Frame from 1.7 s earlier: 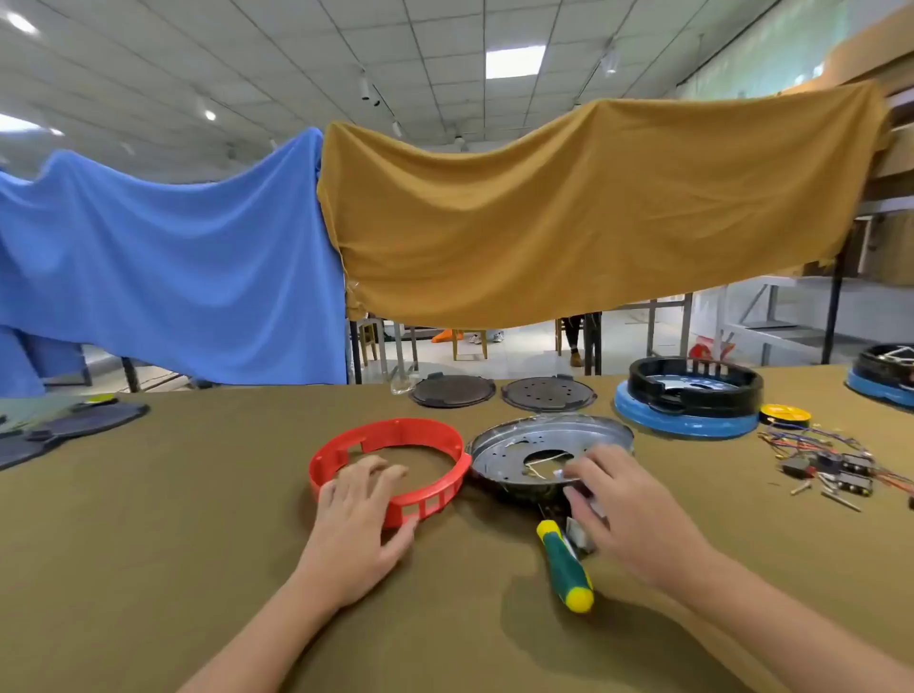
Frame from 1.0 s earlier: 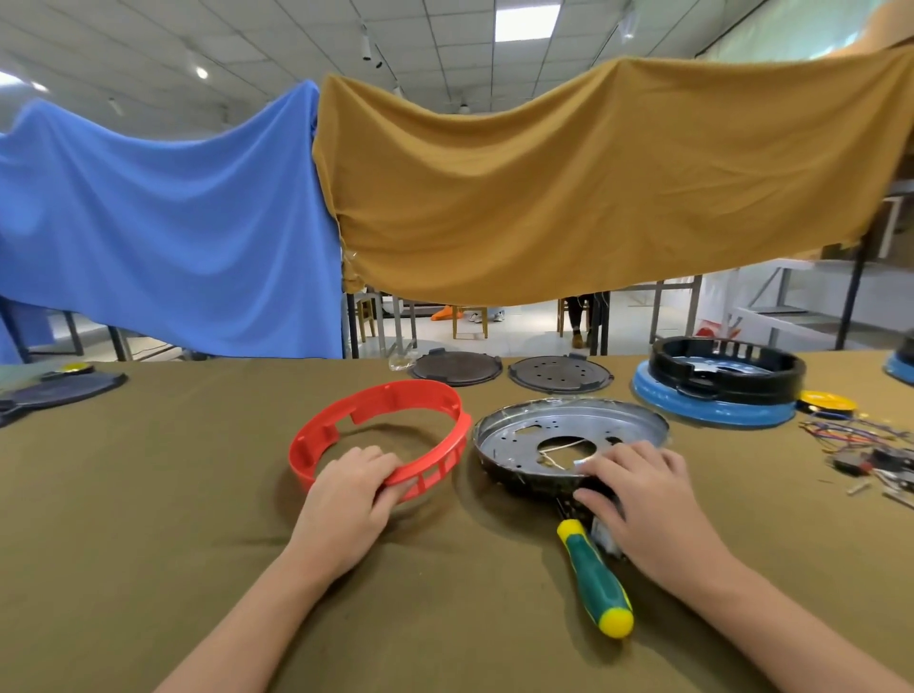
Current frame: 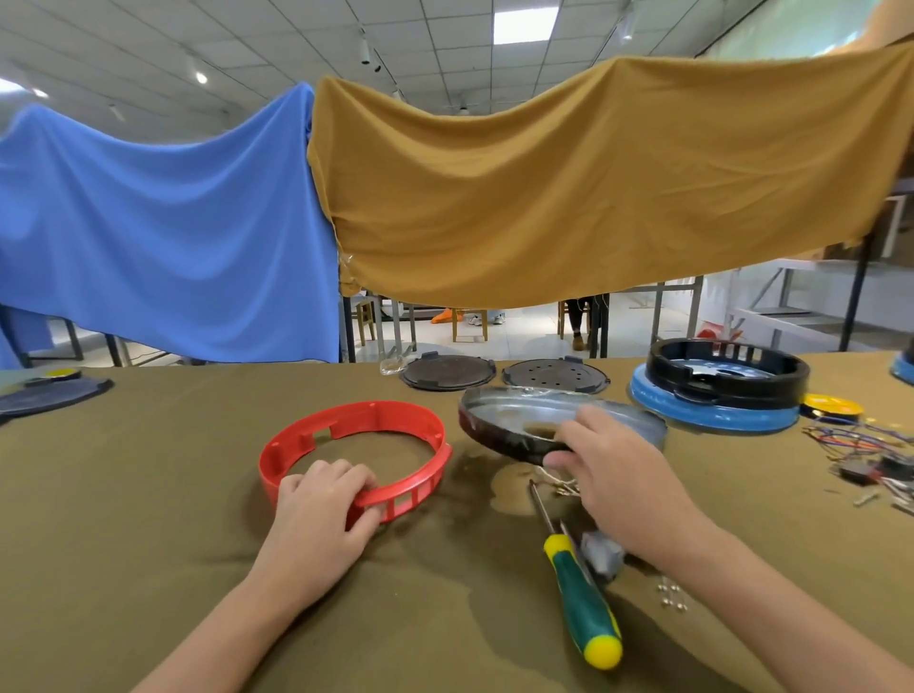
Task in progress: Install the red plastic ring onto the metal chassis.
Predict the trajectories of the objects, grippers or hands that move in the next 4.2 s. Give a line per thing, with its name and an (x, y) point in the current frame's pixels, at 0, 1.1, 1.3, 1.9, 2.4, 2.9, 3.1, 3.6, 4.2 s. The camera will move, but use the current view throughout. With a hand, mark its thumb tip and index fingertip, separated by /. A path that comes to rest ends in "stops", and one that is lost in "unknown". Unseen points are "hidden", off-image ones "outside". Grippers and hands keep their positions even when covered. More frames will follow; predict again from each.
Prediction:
red plastic ring: (356, 459) (331, 452) (331, 452) (354, 455) (294, 396) (253, 381) (273, 372) (333, 372) (455, 387)
round metal chassis: (557, 424) (511, 406) (517, 421) (547, 382) (519, 395) (458, 458) (437, 476) (429, 512) (429, 512)
left hand: (382, 504)/(378, 499) (409, 419)/(431, 410) (412, 420)/(443, 413) (415, 497)/(402, 483) (237, 387)/(257, 387) (193, 387)/(224, 392) (209, 385)/(241, 389) (243, 396)/(261, 397) (370, 408)/(397, 412)
right hand: (541, 448)/(560, 457) (653, 400)/(585, 403) (639, 404)/(585, 398) (658, 376)/(641, 360) (612, 404)/(580, 392) (526, 458)/(506, 447) (482, 503)/(480, 498) (494, 496)/(489, 525) (533, 434)/(550, 409)

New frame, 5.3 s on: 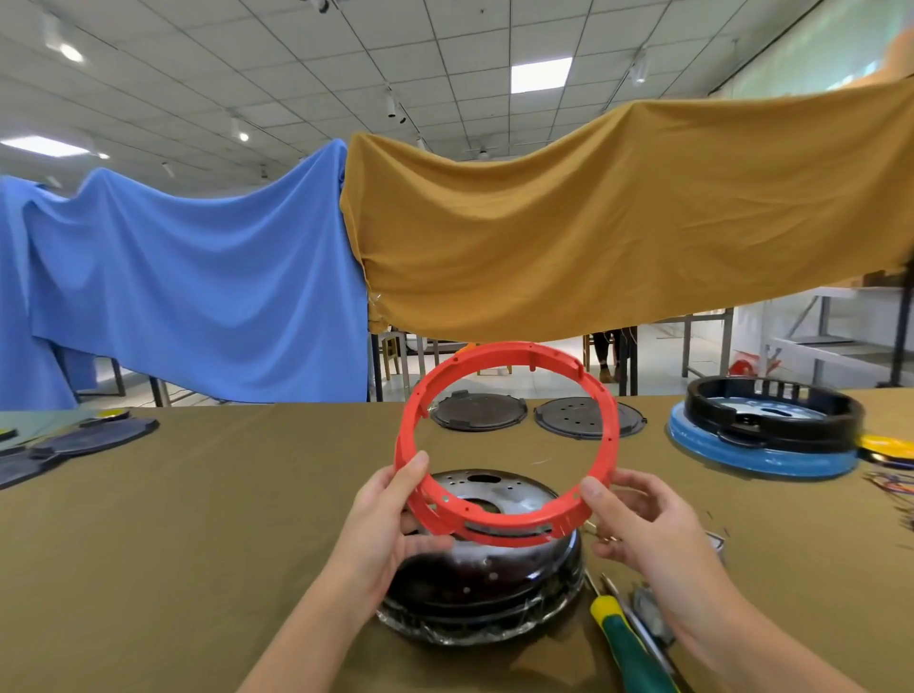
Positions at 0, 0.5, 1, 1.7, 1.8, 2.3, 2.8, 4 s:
red plastic ring: (507, 443) (507, 458) (503, 461) (481, 492) (483, 494) (465, 513) stops
left hand: (429, 459)/(430, 485) (411, 456)/(431, 472) (396, 459)/(414, 446) (390, 461)/(398, 490) (392, 463)/(395, 494) (370, 484)/(366, 506) (386, 491)/(390, 498) (390, 487)/(385, 490)
right hand: (586, 485)/(595, 469) (599, 478)/(591, 486) (596, 479)/(605, 456) (561, 502)/(564, 461) (564, 508)/(568, 458) (535, 550)/(550, 466) (537, 555)/(554, 473) (558, 520)/(555, 456)

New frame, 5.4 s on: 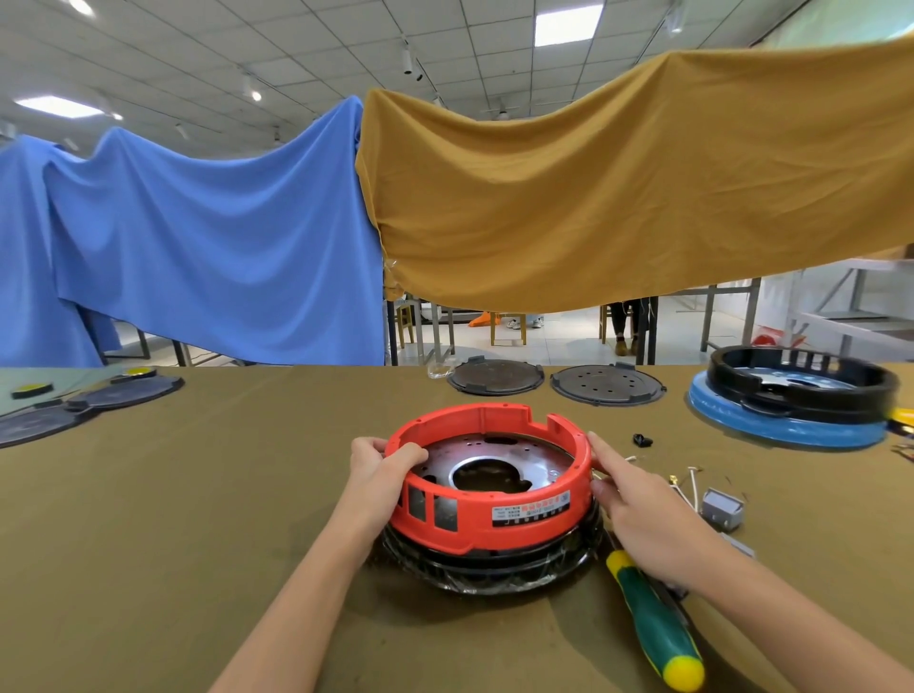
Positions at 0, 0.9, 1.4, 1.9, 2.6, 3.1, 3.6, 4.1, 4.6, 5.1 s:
red plastic ring: (487, 476) (443, 483) (444, 482) (445, 482) (460, 473) (467, 468) (469, 460) (466, 443) (469, 439) (438, 403)
round metal chassis: (491, 514) (443, 516) (444, 519) (443, 518) (461, 502) (466, 491) (468, 472) (465, 452) (469, 444) (401, 344)
left hand: (425, 450)/(401, 451) (374, 463)/(382, 463) (372, 460)/(375, 461) (375, 452)/(380, 465) (387, 435)/(400, 439) (391, 426)/(408, 436) (394, 433)/(406, 437) (378, 421)/(394, 413) (378, 422)/(386, 397) (429, 448)/(385, 345)
right hand: (586, 474)/(578, 419) (568, 483)/(541, 480) (568, 486)/(547, 474) (549, 460)/(528, 487) (560, 458)/(551, 476) (571, 457)/(567, 453) (578, 459)/(567, 448) (577, 464)/(568, 441) (583, 466)/(573, 439) (565, 459)/(563, 437)

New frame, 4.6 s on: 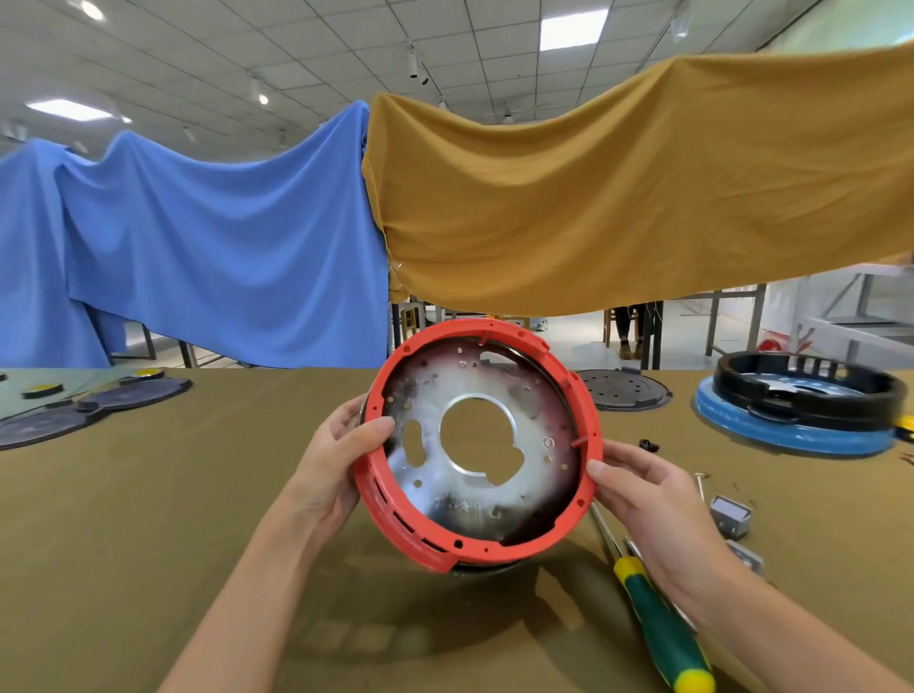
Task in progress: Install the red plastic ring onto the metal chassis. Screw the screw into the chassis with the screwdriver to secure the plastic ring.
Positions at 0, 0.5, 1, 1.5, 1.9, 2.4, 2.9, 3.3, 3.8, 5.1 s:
red plastic ring: (478, 444) (449, 409) (525, 517) (529, 546) (492, 540) (493, 545) (513, 535) stops
round metal chassis: (478, 449) (412, 352) (489, 443) (484, 457) (490, 460) stops
left hand: (388, 426)/(395, 401) (440, 453)/(396, 350) (513, 555)/(540, 464) (538, 528)/(534, 484) (398, 467)/(413, 455) (404, 481)/(404, 457) (410, 479)/(399, 455) (506, 486)/(499, 478) (538, 523)/(501, 529) (543, 518)/(509, 525)
right hand: (591, 472)/(582, 445) (573, 465)/(571, 443) (585, 458)/(581, 456) (573, 468)/(568, 475) (575, 460)/(571, 463) (580, 466)/(583, 467) (628, 432)/(618, 436) (648, 476)/(643, 477) (698, 548)/(708, 550) (609, 477)/(605, 474)

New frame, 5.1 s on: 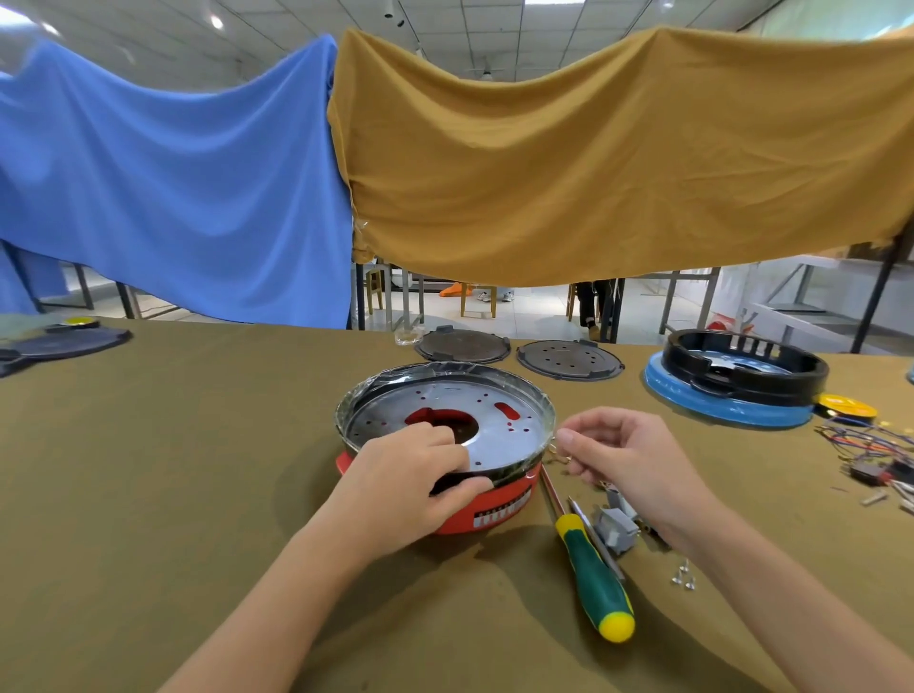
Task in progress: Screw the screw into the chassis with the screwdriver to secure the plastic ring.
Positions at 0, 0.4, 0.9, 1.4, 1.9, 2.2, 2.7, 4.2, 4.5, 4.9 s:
round metal chassis: (446, 424) (445, 422) (442, 422) (438, 419) (441, 395) (447, 399) (442, 324) (436, 350) (418, 362) (437, 400)
small silver screw: (554, 436) (542, 431) (483, 467) hidden hidden hidden hidden hidden hidden hidden
left hand: (491, 477)/(458, 484) (446, 434)/(436, 455) (464, 492)/(455, 484) (460, 481)/(458, 477) (431, 417)/(433, 410) (431, 416)/(429, 410) (433, 419)/(417, 432) (440, 421)/(424, 434) (424, 412)/(417, 411) (434, 416)/(432, 406)
right hand: (557, 440)/(554, 437) (545, 441)/(540, 430) (482, 462)/(474, 465) (474, 464)/(469, 469) (472, 415)/(465, 423) (478, 425)/(468, 433) (469, 398)/(464, 402) (451, 424)/(457, 421) (461, 373)/(447, 384) (462, 440)/(464, 439)

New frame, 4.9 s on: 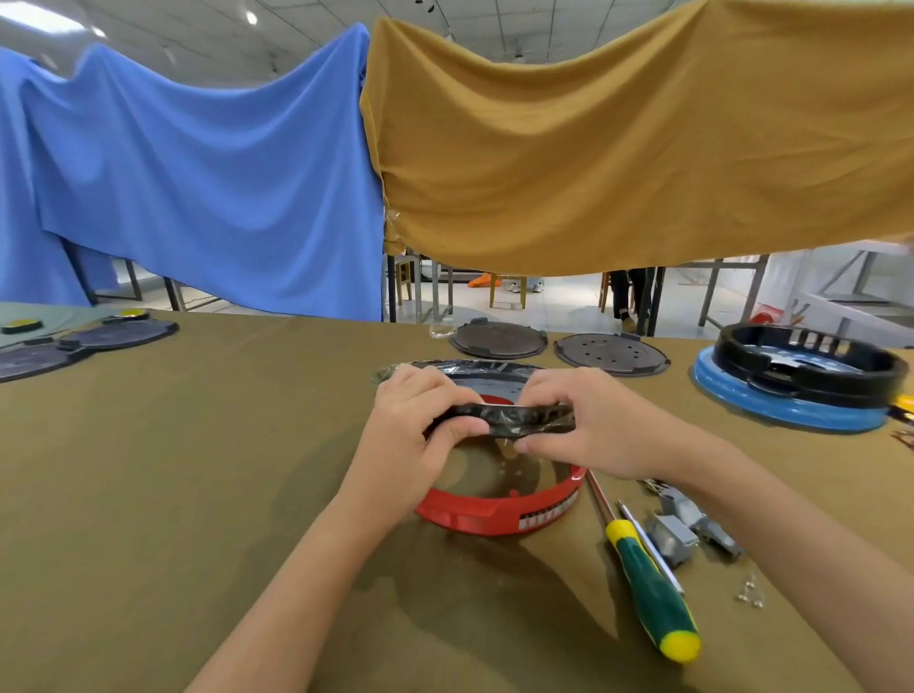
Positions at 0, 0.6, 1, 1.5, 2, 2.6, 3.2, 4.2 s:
round metal chassis: (483, 399) (493, 422) (493, 427) (493, 430) (500, 427) (485, 429) (490, 426) (493, 419)
left hand: (481, 415)/(478, 406) (503, 466)/(493, 456) (501, 476)/(487, 473) (503, 485)/(484, 481) (503, 495)/(485, 492) (512, 513)/(508, 500) (525, 504)/(495, 508) (523, 499)/(497, 501)
right hand: (510, 442)/(512, 440) (524, 474)/(518, 482) (525, 480)/(516, 490) (523, 489)/(516, 498) (520, 504)/(516, 507) (523, 501)/(513, 501) (522, 504)/(521, 509) (531, 500)/(513, 494)

